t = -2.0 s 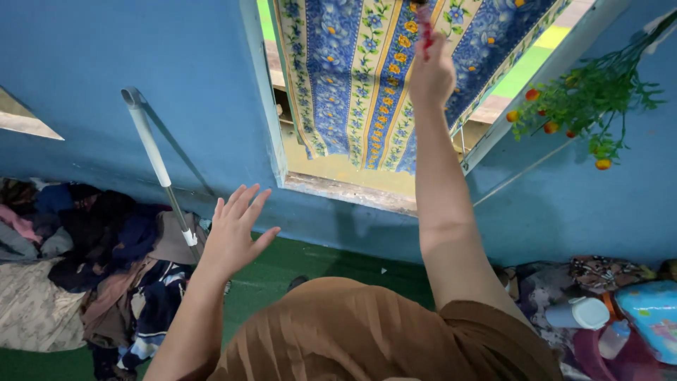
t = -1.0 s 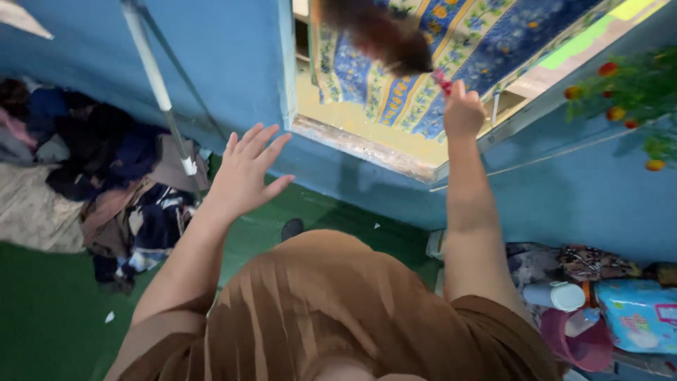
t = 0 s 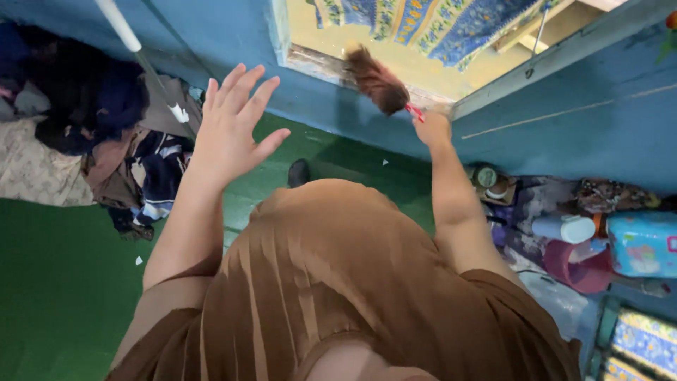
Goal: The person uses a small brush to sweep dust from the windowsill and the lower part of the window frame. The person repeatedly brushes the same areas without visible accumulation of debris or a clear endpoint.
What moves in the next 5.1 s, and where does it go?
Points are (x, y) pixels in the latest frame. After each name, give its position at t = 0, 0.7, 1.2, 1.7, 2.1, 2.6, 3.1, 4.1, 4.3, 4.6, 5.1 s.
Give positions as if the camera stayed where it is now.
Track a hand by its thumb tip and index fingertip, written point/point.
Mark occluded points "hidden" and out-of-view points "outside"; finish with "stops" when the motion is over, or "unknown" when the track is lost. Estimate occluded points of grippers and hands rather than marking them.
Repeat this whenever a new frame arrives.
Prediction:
brown feather duster with red handle: (383, 87) (372, 104) (345, 113) (370, 121) (426, 115) (330, 91) (402, 107) (363, 98) (413, 107) (472, 127) (417, 106)
left hand: (285, 131)/(275, 83) (343, 139)/(350, 95) (333, 143)/(334, 98) (301, 152)/(297, 107) (306, 147)/(305, 99) (286, 139)/(286, 92) (290, 147)/(294, 101) (361, 129)/(370, 79) (360, 127)/(369, 76) (357, 124)/(363, 73) (387, 164)/(400, 111)
right hand: (415, 117)/(424, 122) (403, 161)/(400, 139) (376, 159)/(378, 142) (403, 170)/(404, 155) (406, 162)/(419, 155) (356, 148)/(352, 128) (385, 160)/(396, 142) (385, 153)/(384, 130) (428, 160)/(429, 139) (453, 171)/(464, 157) (420, 165)/(426, 145)

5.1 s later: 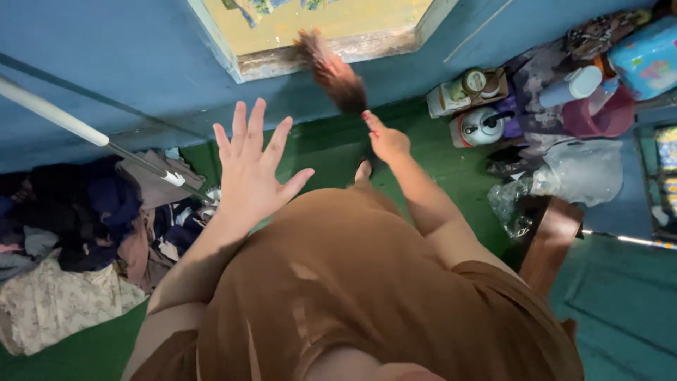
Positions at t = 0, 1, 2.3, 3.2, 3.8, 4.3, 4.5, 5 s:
brown feather duster with red handle: (338, 80) (438, 78) outside outside (407, 51) (307, 80) (309, 59) outside
left hand: (312, 168)/(289, 117) (335, 134)/(300, 89) (332, 131)/(307, 79) (331, 127)/(304, 76) (349, 115)/(316, 62) (283, 125)/(237, 82) (251, 131)/(197, 94) (229, 154)/(170, 125)
right hand: (373, 133)/(368, 111) (448, 131)/(449, 114) (564, 72)/(586, 36) (565, 51)/(607, 18) (431, 119)/(426, 95) (342, 124)/(337, 105) (325, 103)/(324, 90) (225, 31)/outside

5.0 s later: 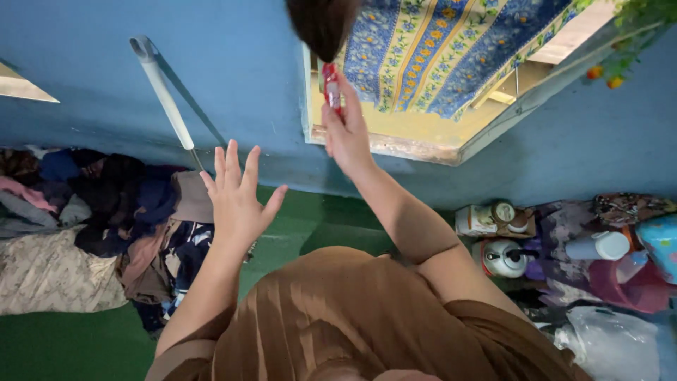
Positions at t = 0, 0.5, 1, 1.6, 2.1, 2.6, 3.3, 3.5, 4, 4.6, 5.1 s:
brown feather duster with red handle: (323, 26) (321, 8) (358, 3) outside hidden hidden (362, 126) (416, 147) (349, 171) (398, 180) (455, 190)
left hand: (285, 186)/(257, 149) (281, 180)/(251, 141) (288, 172)/(262, 132) (271, 169)/(244, 130) (264, 163)/(234, 124) (246, 174)/(209, 140) (290, 187)/(262, 149) (304, 194)/(282, 156) (313, 207)/(295, 173) (304, 206)/(281, 176) (292, 201)/(265, 170)
right hand: (327, 105)/(339, 78) (331, 98)/(345, 59) (381, 91)/(387, 57) outside outside outside (400, 173)/(406, 162) (430, 191)/(431, 180) (373, 215)/(370, 198) (394, 222)/(394, 207) (448, 234)/(451, 217)

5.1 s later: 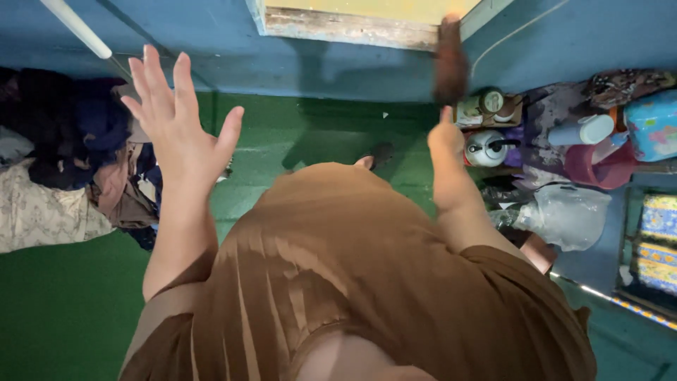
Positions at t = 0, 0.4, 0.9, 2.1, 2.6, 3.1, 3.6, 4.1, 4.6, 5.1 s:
brown feather duster with red handle: (450, 68) (329, 60) (447, 54) (307, 18) (436, 31) outside (371, 41) (443, 38) (293, 47) (453, 52)
left hand: (237, 102)/(182, 56) (256, 96)/(203, 44) (237, 93)/(181, 46) (217, 108)/(159, 64) (183, 100)/(113, 57) (204, 98)/(139, 53) (216, 102)/(158, 56) (229, 97)/(172, 47) (241, 97)/(186, 44) (269, 116)/(224, 64)
right hand: (438, 124)/(442, 103) (368, 110)/(361, 92) (427, 96)/(431, 79) (347, 64)/(344, 46) (407, 67)/(419, 62) (368, 57)/(370, 43) (361, 94)/(368, 78) (440, 100)/(444, 84) (335, 104)/(335, 82) (446, 115)/(456, 99)

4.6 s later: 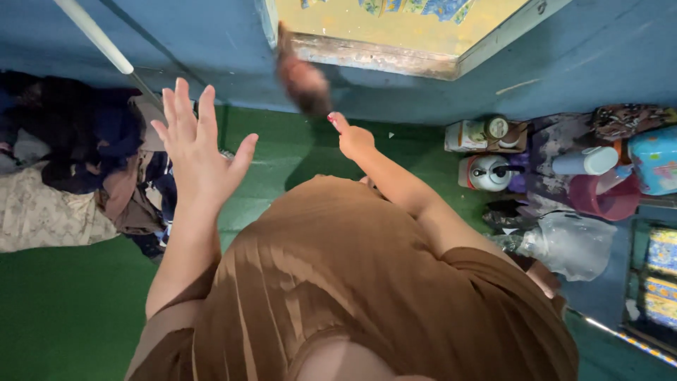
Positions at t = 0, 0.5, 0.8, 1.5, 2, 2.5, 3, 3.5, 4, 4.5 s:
brown feather duster with red handle: (304, 81) (454, 87) (393, 86) (426, 80) (428, 78) (312, 84) (446, 86) (361, 81) (419, 90) outside
left hand: (256, 135)/(209, 90) (280, 149)/(241, 105) (320, 160)/(292, 115) (319, 172)/(301, 131) (318, 173)/(305, 133) (324, 174)/(313, 132) (320, 173)/(307, 132) (322, 173)/(312, 134) (316, 171)/(303, 133) (293, 166)/(268, 128)
right hand: (342, 134)/(342, 113) (449, 145)/(458, 130) (382, 139)/(393, 122) (403, 124)/(412, 114) (415, 130)/(425, 121) (348, 129)/(352, 115) (425, 132)/(434, 131) (382, 137)/(387, 126) (387, 131)/(392, 133) (289, 44)/(292, 53)

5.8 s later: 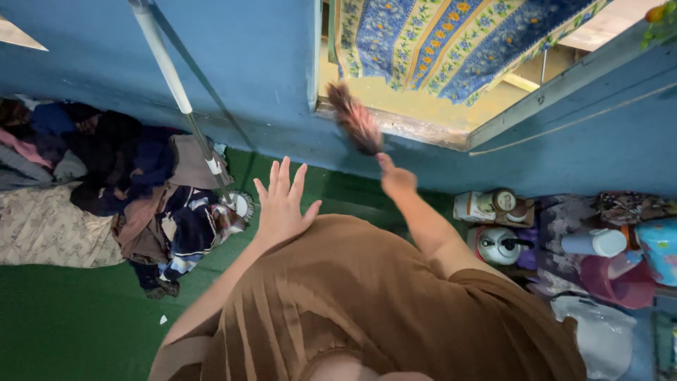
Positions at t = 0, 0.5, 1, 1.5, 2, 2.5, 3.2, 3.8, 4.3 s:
brown feather duster with red handle: (358, 124) (436, 141) (394, 139) (476, 143) (571, 139) (599, 129) (589, 129) (517, 146) (468, 163)
left hand: (318, 204)/(305, 166) (327, 207)/(318, 168) (350, 215)/(347, 176) (379, 219)/(384, 181) (381, 222)/(385, 182) (378, 219)/(380, 182) (362, 214)/(361, 177) (361, 214)/(364, 175) (355, 213)/(354, 174)
right hand: (388, 173)/(383, 155) (415, 181)/(423, 167) (412, 190)/(414, 175) (471, 204)/(480, 186) (536, 192)/(558, 181) (568, 174)/(595, 164) (563, 174)/(587, 166) (477, 201)/(497, 192) (440, 205)/(454, 195)

